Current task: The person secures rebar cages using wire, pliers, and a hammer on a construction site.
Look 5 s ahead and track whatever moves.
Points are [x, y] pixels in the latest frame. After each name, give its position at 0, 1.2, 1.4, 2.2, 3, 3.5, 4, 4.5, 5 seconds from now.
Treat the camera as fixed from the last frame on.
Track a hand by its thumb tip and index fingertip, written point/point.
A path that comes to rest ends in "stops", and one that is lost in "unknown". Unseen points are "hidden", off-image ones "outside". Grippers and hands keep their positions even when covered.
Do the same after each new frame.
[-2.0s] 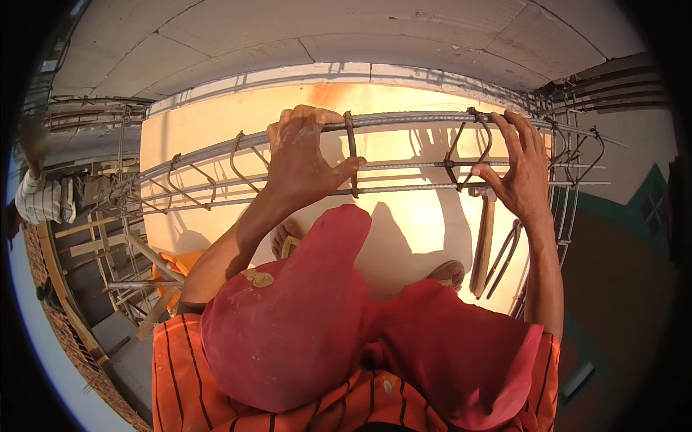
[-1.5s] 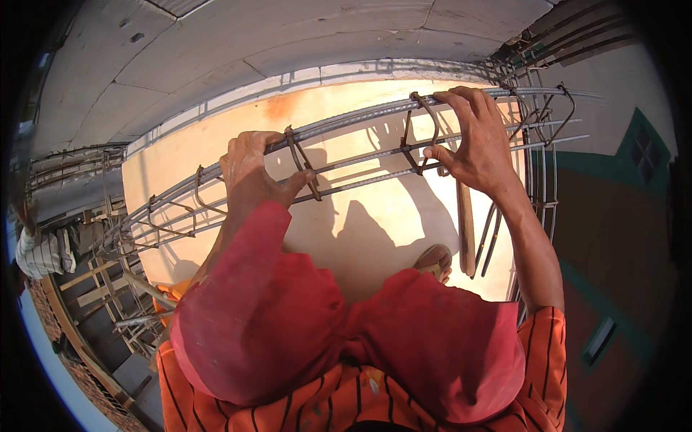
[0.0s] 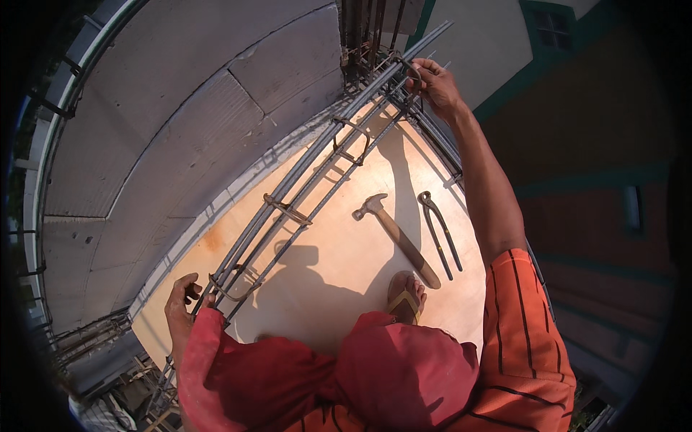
long steel rebar cage: [254, 254] [318, 178] [320, 179] [311, 187] [279, 218] [296, 241] [317, 247] [327, 239] [322, 242]
wooden-handled claw hammer: [396, 235] [396, 235] [396, 235] [396, 235] [390, 239] [438, 170] [433, 148] [470, 120] [478, 111]
rectangular steel stirrup: [404, 78] [390, 77] [388, 80] [399, 83] [399, 91] [449, 92] [468, 104] [479, 98] [480, 98]
left hand: [209, 299]/[191, 282] [378, 64]/[379, 61] [375, 77]/[376, 69] [374, 90]/[376, 96] [296, 199]/[288, 192] [296, 239]/[291, 232] [312, 253]/[310, 248] stops
right hand: [410, 61]/[407, 63] [392, 65]/[387, 67] [392, 66]/[387, 71] [424, 114]/[417, 112] [403, 272]/[402, 248] [451, 208]/[462, 186] [454, 166]/[467, 160] [470, 152]/[482, 146] [483, 136]/[495, 129]

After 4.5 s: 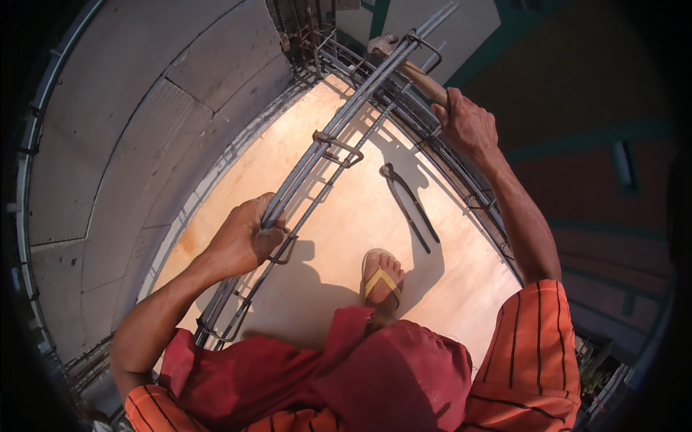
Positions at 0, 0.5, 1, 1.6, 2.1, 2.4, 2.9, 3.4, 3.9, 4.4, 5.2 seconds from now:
long steel rebar cage: [281, 225] [276, 229] [280, 216] [329, 154] [325, 163] [317, 162] [317, 165] [318, 162] [325, 161] [308, 168] [322, 159]
wooden-handled claw hammer: [422, 81] [432, 72] [435, 69] [430, 89] [436, 79] [443, 67] [434, 62] [459, 32] [466, 69] [451, 84] [481, 38]
rectangular steel stirrup: [422, 54] [424, 56] [425, 49] [425, 51] [432, 52] [428, 41] [434, 42] [446, 33] [458, 24] [437, 36] [447, 37]
left hand: [273, 236]/[269, 229] [273, 239]/[268, 233] [276, 235]/[271, 231] [423, 35]/[432, 23] [432, 39]/[434, 36] [434, 27]/[430, 20] [429, 26]/[427, 24] [440, 16]/[438, 11] [444, 20]/[445, 14] [434, 10]/[428, 6] [442, 7]/[439, 6]
right hand: [429, 116]/[443, 108] [443, 98]/[456, 89] [453, 88]/[461, 79] [443, 107]/[446, 94] [457, 85]/[459, 70] [462, 74]/[463, 61] [449, 75]/[445, 55] [461, 47]/[468, 41] [479, 93]/[485, 83] [477, 102]/[478, 87] [494, 64]/[495, 51]

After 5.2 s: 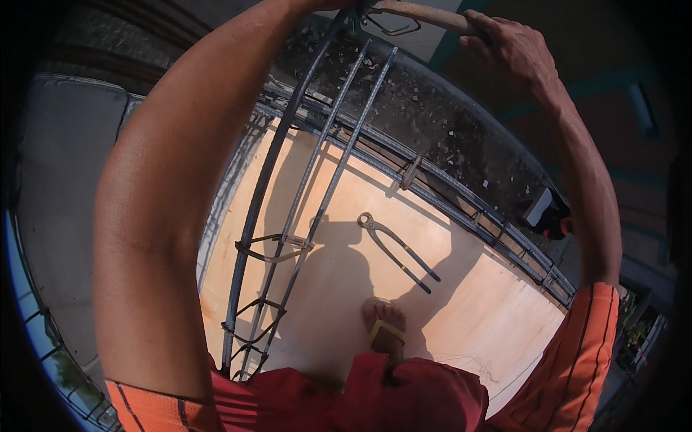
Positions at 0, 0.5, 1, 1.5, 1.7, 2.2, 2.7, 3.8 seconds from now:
long steel rebar cage: [272, 248] [266, 256] [259, 259] [235, 290] [222, 311] [210, 334] [210, 344] [198, 365]
wooden-handled claw hammer: [432, 16] [434, 7] [392, 236] [368, 314] [358, 321] [365, 320] stops
rectangular steel stirrup: [391, 22] [409, 105] [419, 201] [420, 279] stops
left hand: outside outside outside [359, 250]/[378, 221] [228, 282]/[217, 250] [228, 278]/[225, 259] [250, 285]/[236, 273] [240, 308]/[216, 309]
right hand: [462, 50]/[459, 28] [458, 32]/[460, 6] [434, 256]/[438, 228] [393, 332]/[389, 310] [376, 317]/[365, 300] [281, 235]/[240, 209] [284, 241]/[266, 217] [298, 231]/[273, 211]

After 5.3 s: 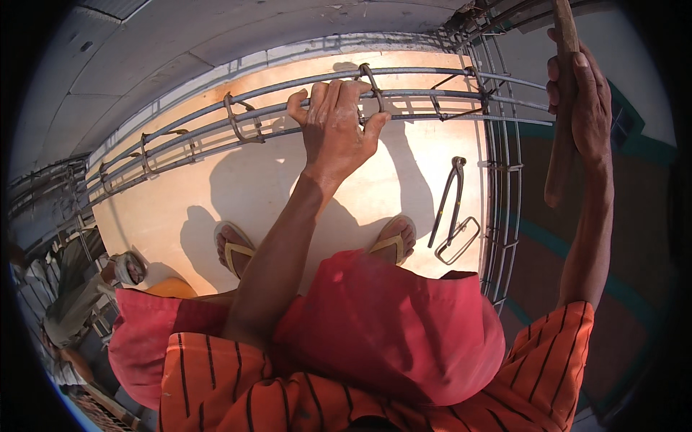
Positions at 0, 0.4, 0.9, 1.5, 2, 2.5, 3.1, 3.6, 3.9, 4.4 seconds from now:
long steel rebar cage: [270, 113] [274, 114] [274, 116] [296, 110] [203, 133] [279, 101] [279, 107] stops
wooden-handled claw hammer: [566, 76] [563, 70] [496, 106] [434, 220] [388, 222] stops
long black pincer pliers: [448, 200] [448, 200] [448, 200] [448, 200] [448, 200] [506, 188] [564, 121] [560, 125] [550, 129] [545, 132]
right hand: [565, 63]/[537, 59] [564, 30]/[540, 41] [515, 75]/[507, 92] [437, 238]/[439, 223] [457, 209]/[471, 196] [496, 214]/[490, 195] [593, 150]/[568, 94] [582, 132]/[571, 105] [560, 137]/[572, 137] [565, 153]/[574, 161]

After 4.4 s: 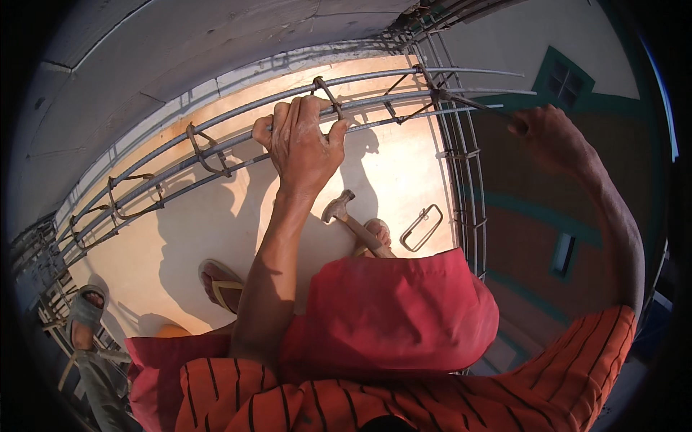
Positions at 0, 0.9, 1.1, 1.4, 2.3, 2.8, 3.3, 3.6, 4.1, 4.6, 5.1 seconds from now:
long steel rebar cage: [232, 140] [245, 135] [226, 143] [235, 136] [242, 133] [243, 139] [210, 162] [181, 161] [171, 168] [171, 168] [153, 157]
long black pincer pliers: [492, 110] [516, 132] [431, 99] [427, 80] [417, 94] [418, 112] [425, 107] [429, 104] [330, 35] [235, 81] hidden
left hand: [342, 124]/[326, 110] [355, 123]/[339, 110] [333, 126]/[316, 113] [349, 121]/[334, 109] [355, 115]/[340, 104] [351, 121]/[336, 101] [351, 120]/[338, 102] [351, 120]/[336, 95] [233, 170]/[236, 161] [62, 286]/[65, 271] [57, 276]/[57, 258]
right hand: [515, 125]/[525, 130] [518, 136]/[510, 140] [482, 106]/[458, 80] [483, 68]/[433, 37] [468, 107]/[470, 85] [459, 123]/[462, 107] [445, 115]/[476, 133] [449, 107]/[466, 120] [359, 55]/[356, 58] [275, 106]/[245, 89] [40, 203]/[36, 154]

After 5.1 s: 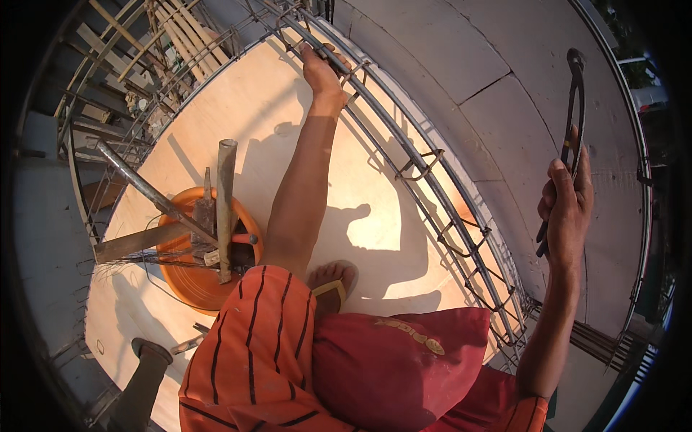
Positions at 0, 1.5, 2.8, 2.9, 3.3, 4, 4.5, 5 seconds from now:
long steel rebar cage: [419, 167] [432, 138] [411, 139] [430, 138] [427, 134] [411, 141] [420, 167] [432, 184]
long black pincer pliers: [571, 135] [444, 49] [424, 60] [442, 55] [437, 96] [483, 119] [504, 163] [497, 176]
left hand: [301, 44]/[328, 49] [321, 36]/[365, 45] [332, 32]/[358, 51] [343, 29]/[370, 48] [350, 34]/[374, 51] [318, 40]/[344, 50] [355, 105]/[350, 99] [417, 127]/[435, 152]
right hand: [529, 177]/[543, 147] [494, 38]/[464, 22] [456, 56]/[490, 66] [463, 55]/[502, 73] [433, 96]/[455, 126] [517, 135]/[493, 107] [553, 166]/[516, 132] [545, 189]/[515, 149]

